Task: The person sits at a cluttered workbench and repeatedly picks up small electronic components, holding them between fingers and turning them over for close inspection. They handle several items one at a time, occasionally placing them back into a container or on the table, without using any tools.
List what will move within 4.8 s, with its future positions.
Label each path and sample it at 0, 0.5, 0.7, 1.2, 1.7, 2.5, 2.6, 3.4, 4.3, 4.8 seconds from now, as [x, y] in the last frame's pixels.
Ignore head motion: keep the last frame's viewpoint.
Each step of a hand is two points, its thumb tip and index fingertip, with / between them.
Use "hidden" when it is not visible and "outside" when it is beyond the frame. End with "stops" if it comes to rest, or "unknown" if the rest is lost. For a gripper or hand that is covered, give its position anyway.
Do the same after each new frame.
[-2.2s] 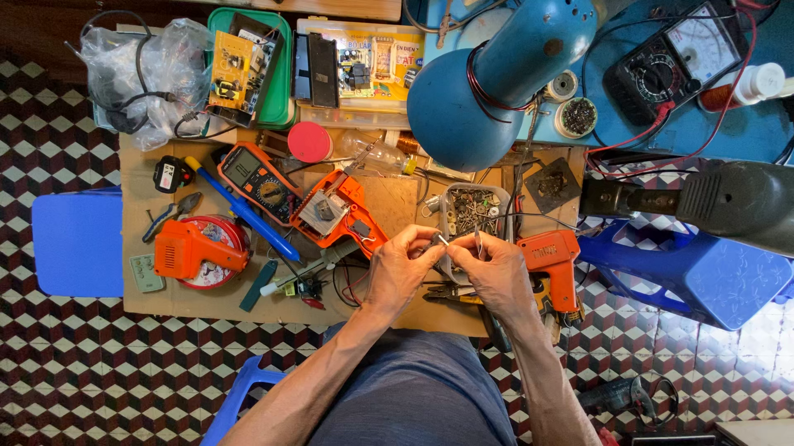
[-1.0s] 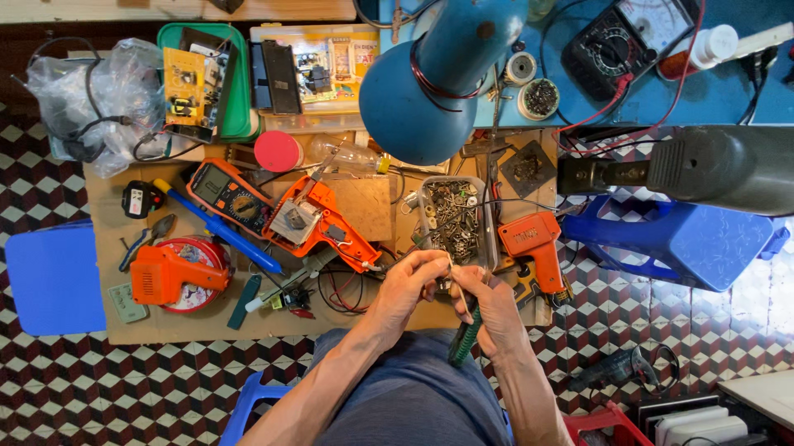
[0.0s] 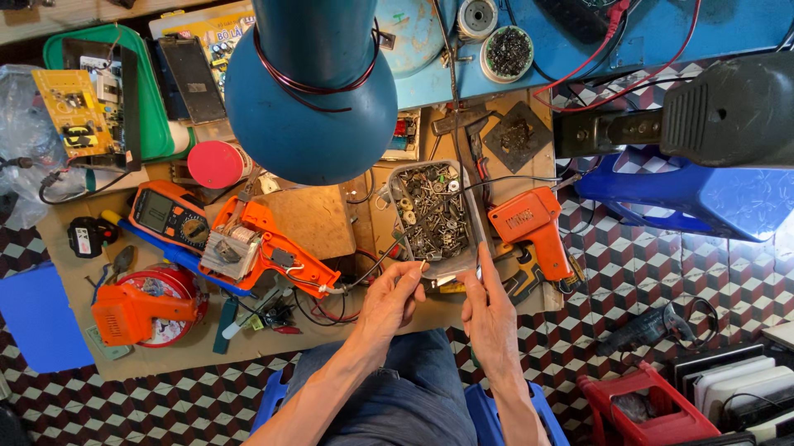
green-handled utility knife: [479, 310] [464, 340] [460, 321] [451, 281] [447, 268] stops
thin pale stick: [421, 268] [421, 269] [416, 271] [413, 270] [411, 271] [405, 267] [407, 267] [400, 257] [404, 246] [406, 252]
left hand: [414, 272]/[426, 270] [410, 273]/[424, 271] [409, 275]/[420, 279] [404, 275]/[413, 277] [400, 274]/[410, 280] [395, 272]/[406, 275] [395, 272]/[408, 277] [391, 261]/[401, 264] [391, 251]/[405, 250] [399, 256]/[407, 236]
right hand: [473, 278]/[487, 248] [460, 276]/[454, 276] [453, 234]/[451, 229] [441, 235]/[459, 232] [434, 201]/[433, 200] [440, 196]/[446, 195] [440, 203]/[445, 207] [448, 218]/[444, 202] [435, 232]/[441, 216] [428, 241]/[439, 224]

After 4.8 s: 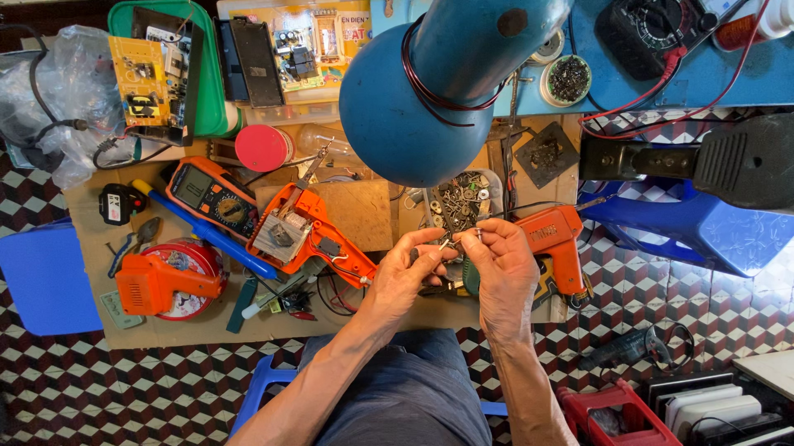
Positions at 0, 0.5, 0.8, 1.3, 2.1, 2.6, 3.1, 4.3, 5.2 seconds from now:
green-handled utility knife: [470, 274] [470, 274] [470, 274] [470, 274] [470, 274] [476, 242] [493, 278] [451, 266] [449, 255]
thin pale stick: [442, 247] [438, 249] [432, 255] [430, 262] [444, 281] [443, 271] [420, 238] [429, 230] [433, 235]
left hand: [438, 250]/[442, 232] [446, 263]/[440, 228] [445, 260]/[434, 222] [446, 276]/[443, 228] [440, 285]/[452, 277] [437, 272]/[448, 264] [417, 244]/[425, 242] [415, 234]/[434, 231] [428, 244]/[440, 241]
right hand: [469, 238]/[479, 223] [444, 248]/[451, 233] [437, 253]/[446, 239] [445, 260]/[451, 244] [482, 221]/[489, 205] [467, 254]/[489, 240] [480, 291]/[489, 268] [434, 265]/[446, 214] [445, 256]/[447, 220]

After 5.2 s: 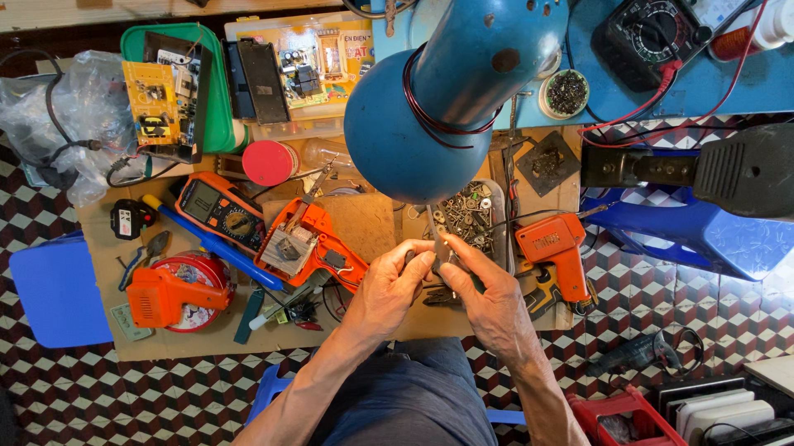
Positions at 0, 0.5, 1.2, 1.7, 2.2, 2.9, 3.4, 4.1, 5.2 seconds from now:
thin pale stick: [435, 249] [444, 248] [444, 249] [446, 249] [448, 249] [451, 250] [448, 258] [451, 255] [454, 256]
left hand: [430, 258]/[442, 254] [432, 257]/[438, 250] [432, 258]/[439, 250] [435, 258]/[445, 250] [439, 258]/[447, 249] [438, 257]/[451, 250] [442, 262]/[453, 254] stops
right hand: [447, 269]/[449, 233] [445, 275]/[452, 232] [446, 278]/[453, 237] [450, 276]/[453, 237] [454, 274]/[454, 241] [451, 278]/[462, 232] [460, 270]/[459, 238] [459, 274]/[459, 238] [462, 277]/[460, 244]

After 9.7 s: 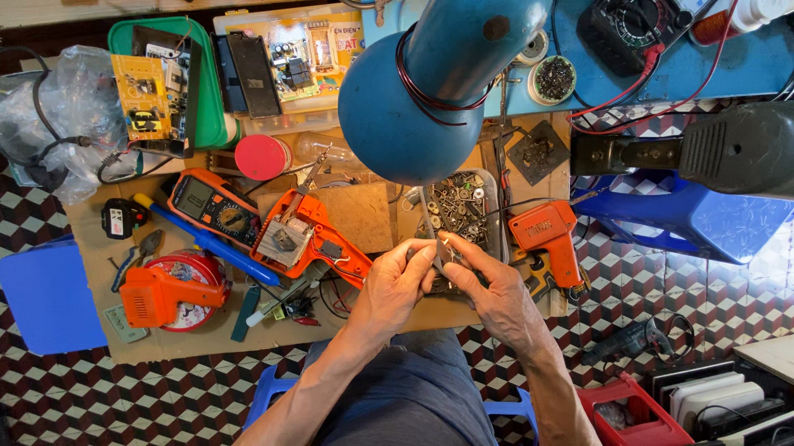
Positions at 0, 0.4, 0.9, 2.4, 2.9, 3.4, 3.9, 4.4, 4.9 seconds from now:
green-handled utility knife: [453, 266] [462, 253] [481, 236] hidden hidden hidden hidden hidden hidden
thin pale stick: [443, 244] [446, 252] [441, 249] [412, 240] [412, 237] [425, 234] [420, 237] stops
left hand: [431, 251]/[445, 250] [433, 257]/[449, 257] [433, 259]/[446, 235] [407, 251]/[422, 232] [411, 243]/[418, 221] [418, 247]/[424, 213] [412, 245]/[413, 222] [415, 244]/[413, 222] [419, 247]/[414, 227]
right hand: [451, 269]/[449, 236] [466, 259]/[462, 234] [472, 238]/[486, 220] [430, 250]/[427, 240] [427, 254]/[431, 243] [444, 239]/[438, 240] [435, 248]/[437, 242] [427, 248]/[432, 241] [429, 245]/[433, 239]

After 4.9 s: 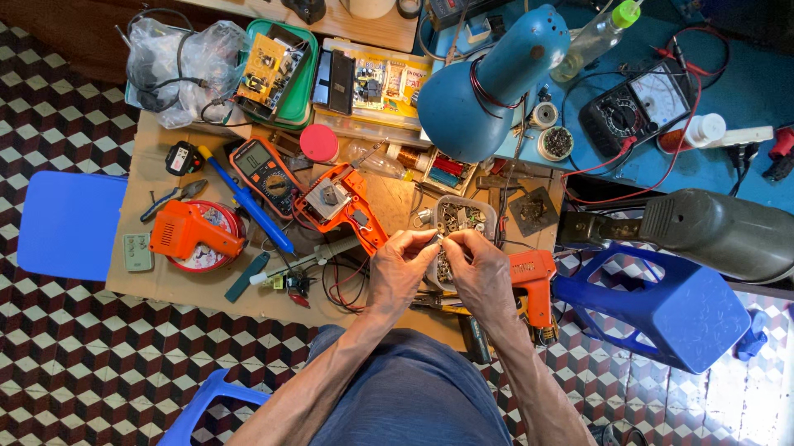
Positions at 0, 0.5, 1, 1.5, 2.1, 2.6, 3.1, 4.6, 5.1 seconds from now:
green-handled utility knife: hidden [464, 255] [464, 255] [448, 251] [458, 245] [490, 314] [427, 249] [422, 226] [421, 227]
thin pale stick: [439, 238] [467, 258] [406, 287] [418, 300] [419, 294] [412, 265] [411, 224] [412, 206] [414, 207]
left hand: [437, 246]/[436, 233] [427, 259]/[429, 243] [403, 277]/[407, 287] [418, 306]/[423, 301] [416, 302]/[421, 300] [409, 268]/[414, 263] [403, 231]/[408, 227] [405, 215]/[409, 213] [406, 213]/[410, 211]
right hand: [447, 243]/[449, 242] [470, 266]/[460, 257] [446, 291]/[442, 279] [436, 260]/[440, 260] [454, 253]/[464, 238] [486, 309]/[480, 283] [423, 247]/[421, 211] [420, 227]/[416, 208] [421, 228]/[416, 209]

